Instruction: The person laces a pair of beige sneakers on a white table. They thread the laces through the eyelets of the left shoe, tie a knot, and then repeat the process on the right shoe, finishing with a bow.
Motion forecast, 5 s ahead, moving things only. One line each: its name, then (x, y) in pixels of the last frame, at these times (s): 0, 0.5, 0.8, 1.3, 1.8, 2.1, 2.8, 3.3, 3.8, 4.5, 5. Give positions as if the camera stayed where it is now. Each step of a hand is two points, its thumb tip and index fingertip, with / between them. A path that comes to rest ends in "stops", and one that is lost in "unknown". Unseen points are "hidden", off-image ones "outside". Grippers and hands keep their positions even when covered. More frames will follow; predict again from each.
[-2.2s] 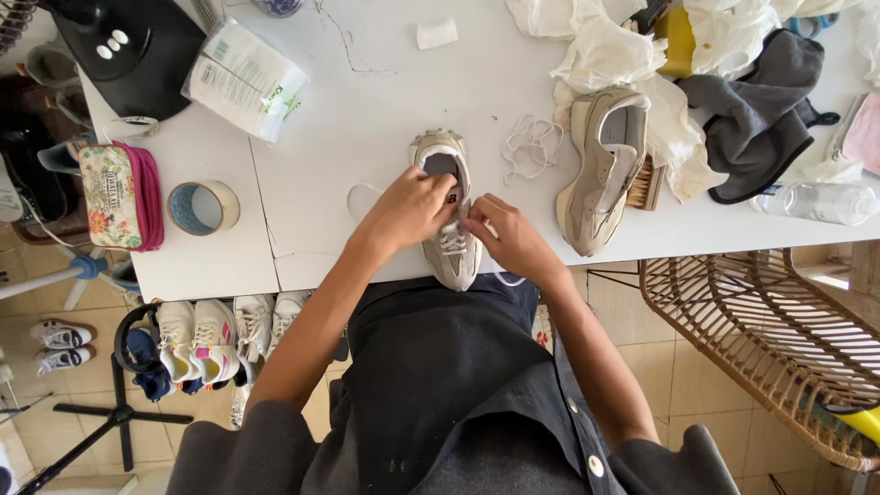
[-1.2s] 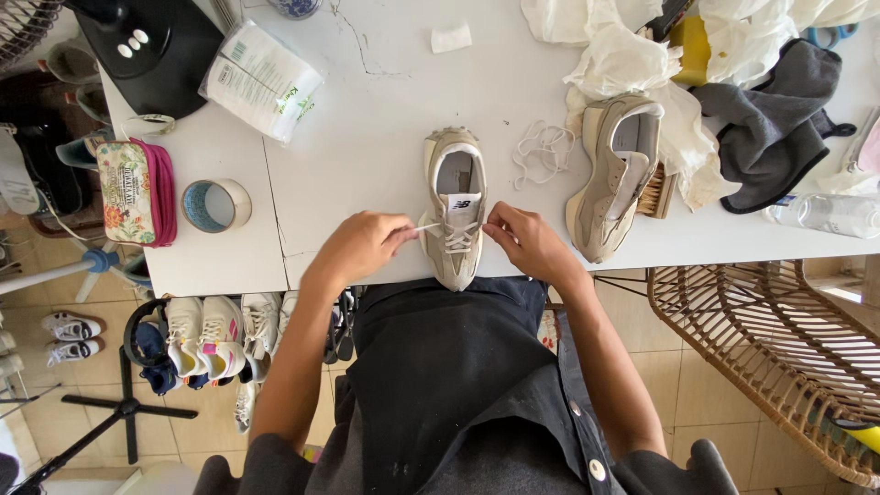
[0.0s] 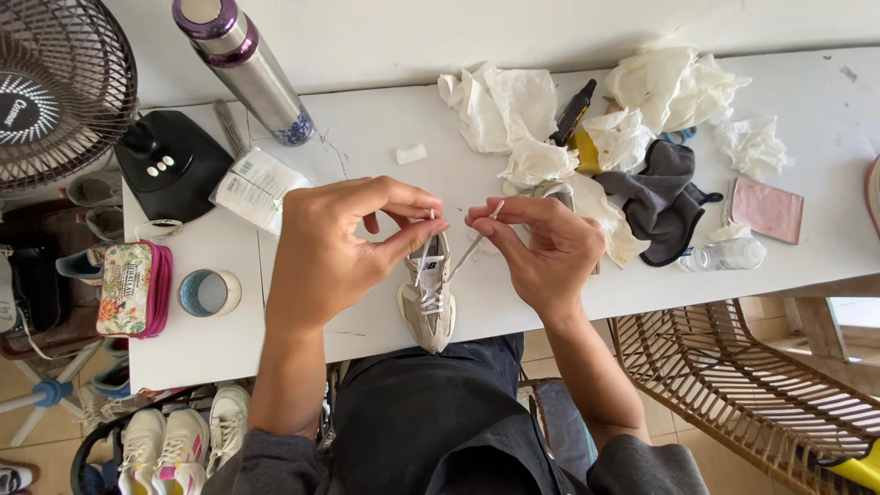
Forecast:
beige sneaker with white laces: (429, 292) (429, 292) (429, 292) (427, 274) (424, 277) (419, 278) (419, 279) (417, 274) (412, 276) (407, 301) (407, 301)
white shoelace: (432, 292) (451, 297) (431, 297) (432, 300) (419, 301) (423, 301) (422, 303) (419, 297) (413, 295) (405, 305) (404, 316)
left hand: (446, 226)/(432, 207) (436, 355)/(430, 350) (414, 325)/(416, 306) (432, 307)/(424, 305) (439, 269)/(430, 264) (436, 274)/(417, 265) (442, 287)/(417, 279) (411, 286)/(399, 284) (380, 308)/(379, 323) (403, 231)/(394, 224) (415, 236)/(393, 214)
right hand: (474, 219)/(492, 213) (479, 234)/(494, 225) (485, 275)/(481, 258) (440, 299)/(437, 290) (431, 297)/(434, 297) (438, 304)/(444, 302) (441, 306)/(444, 304) (431, 286)/(438, 282) (436, 288)/(438, 285) (466, 238)/(467, 229) (445, 215)/(449, 211)

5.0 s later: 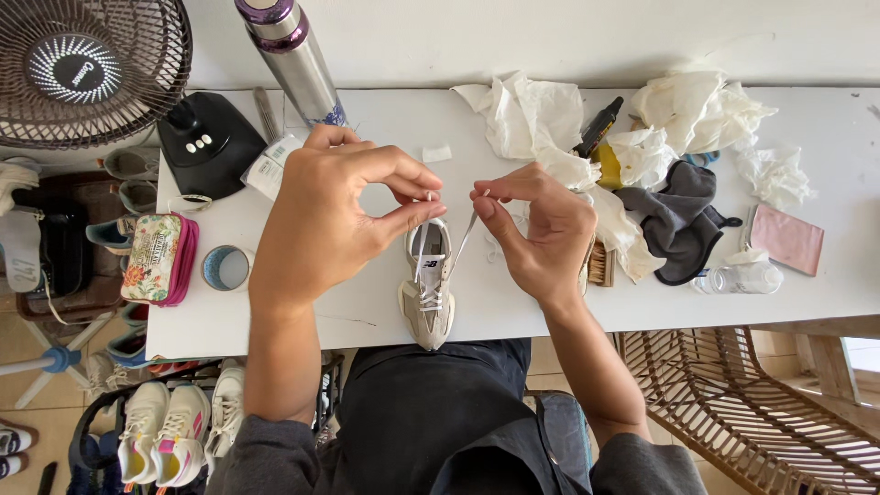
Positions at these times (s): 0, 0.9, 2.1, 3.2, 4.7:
left hand: (451, 212)/(433, 188) (456, 203)/(437, 190) (421, 285)/(411, 296) (362, 295)/(370, 321) (472, 215)/(457, 195)
right hand: (478, 198)/(483, 194) (502, 194)/(508, 198) (425, 261)/(429, 265) (465, 272)/(454, 269) (500, 203)/(507, 202)

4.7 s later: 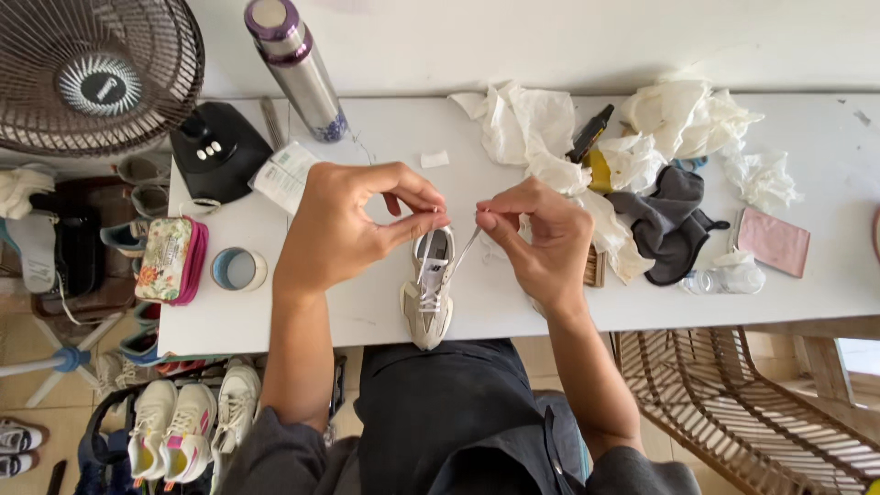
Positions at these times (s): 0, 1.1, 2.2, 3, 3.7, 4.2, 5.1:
beige sneaker with white laces: (430, 287) (428, 278) (428, 271) (435, 272) (434, 260) (435, 255) (437, 267)
left hand: (452, 226)/(437, 208) (431, 282)/(414, 272) (383, 319)/(383, 331) (413, 291)/(402, 269) (405, 267)/(399, 274) (392, 284)/(388, 286) (435, 266)/(434, 272)
right hand: (479, 214)/(485, 213) (434, 273)/(439, 276) (438, 296)/(455, 295) (436, 263)/(437, 265) (432, 281)/(426, 282) (460, 260)/(459, 258) (452, 239)/(451, 259)

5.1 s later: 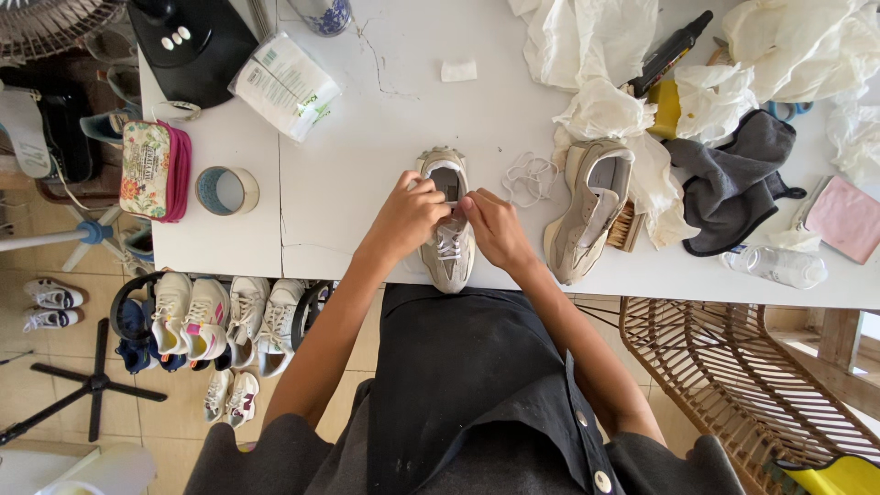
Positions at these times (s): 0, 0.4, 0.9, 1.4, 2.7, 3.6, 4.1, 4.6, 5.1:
white shoelace: (448, 241) (451, 240) (453, 242) (455, 242) (449, 237) (457, 251) (452, 270) (455, 274) (448, 241)
left hand: (445, 211)/(443, 218) (451, 215)/(454, 221) (457, 220)/(457, 221) (462, 236)/(448, 214) (432, 223)/(421, 232) (441, 204)/(447, 183) (445, 208)/(442, 205) (456, 216)/(457, 217) (417, 279)/(417, 258)
right hand: (466, 195)/(462, 214) (465, 230)/(471, 218) (467, 226)/(469, 222) (478, 227)/(480, 224) (473, 225)/(479, 231) (501, 208)/(485, 205) (487, 200)/(489, 192) (490, 200)/(494, 193) (501, 210)/(489, 198)

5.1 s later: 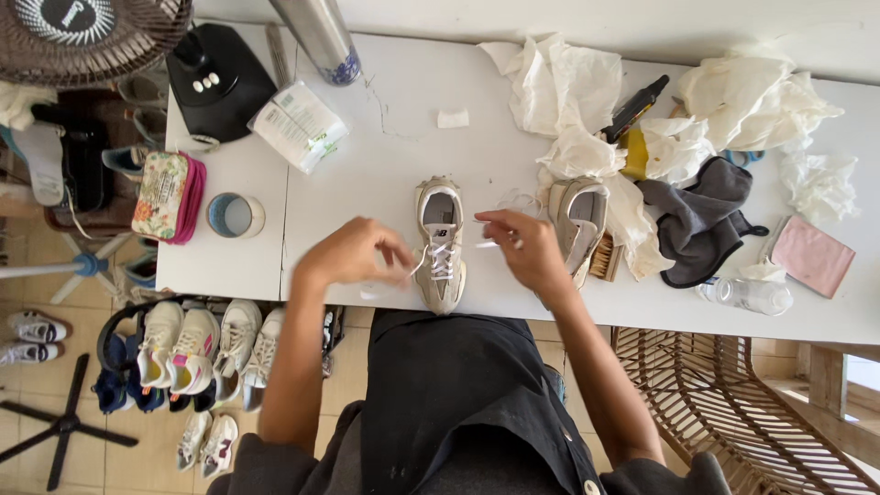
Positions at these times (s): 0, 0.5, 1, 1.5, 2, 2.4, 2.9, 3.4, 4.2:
left hand: (411, 289)/(411, 271) (433, 249)/(421, 241) (428, 241)/(425, 237) (413, 243)/(411, 243) (385, 237)/(392, 245) (415, 243)/(411, 252) (406, 265)/(401, 264) (433, 258)/(450, 235) (460, 238)/(459, 233)
right hand: (488, 229)/(477, 219) (435, 237)/(440, 239) (432, 238)/(438, 236) (444, 263)/(451, 248) (444, 235)/(438, 225) (446, 229)/(448, 236) (441, 236)/(441, 216) (442, 259)/(433, 258) (471, 232)/(463, 224)

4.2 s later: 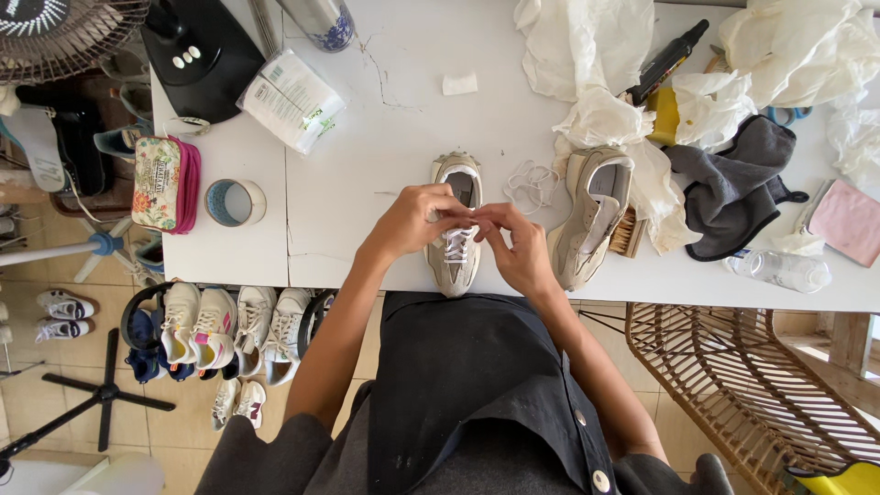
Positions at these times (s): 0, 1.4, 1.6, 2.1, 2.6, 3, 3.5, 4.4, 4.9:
beige sneaker with white laces: (455, 224) (458, 229) (454, 229) (457, 230) (451, 233) stops
left hand: (470, 227)/(469, 222) (461, 224)/(459, 227) (463, 217)/(452, 217) (464, 206)/(460, 197) (413, 256)/(419, 246) (403, 234)/(405, 240) (445, 219)/(454, 208) (464, 220)/(448, 224) (471, 229)/(453, 234)
right hand: (482, 222)/(473, 214) (554, 240)/(557, 231) (472, 225)/(479, 225) (467, 233)/(465, 201) (465, 232)/(464, 220) (487, 260)/(478, 251) (476, 220)/(484, 211) (468, 236)/(463, 237) (474, 244)/(477, 242)

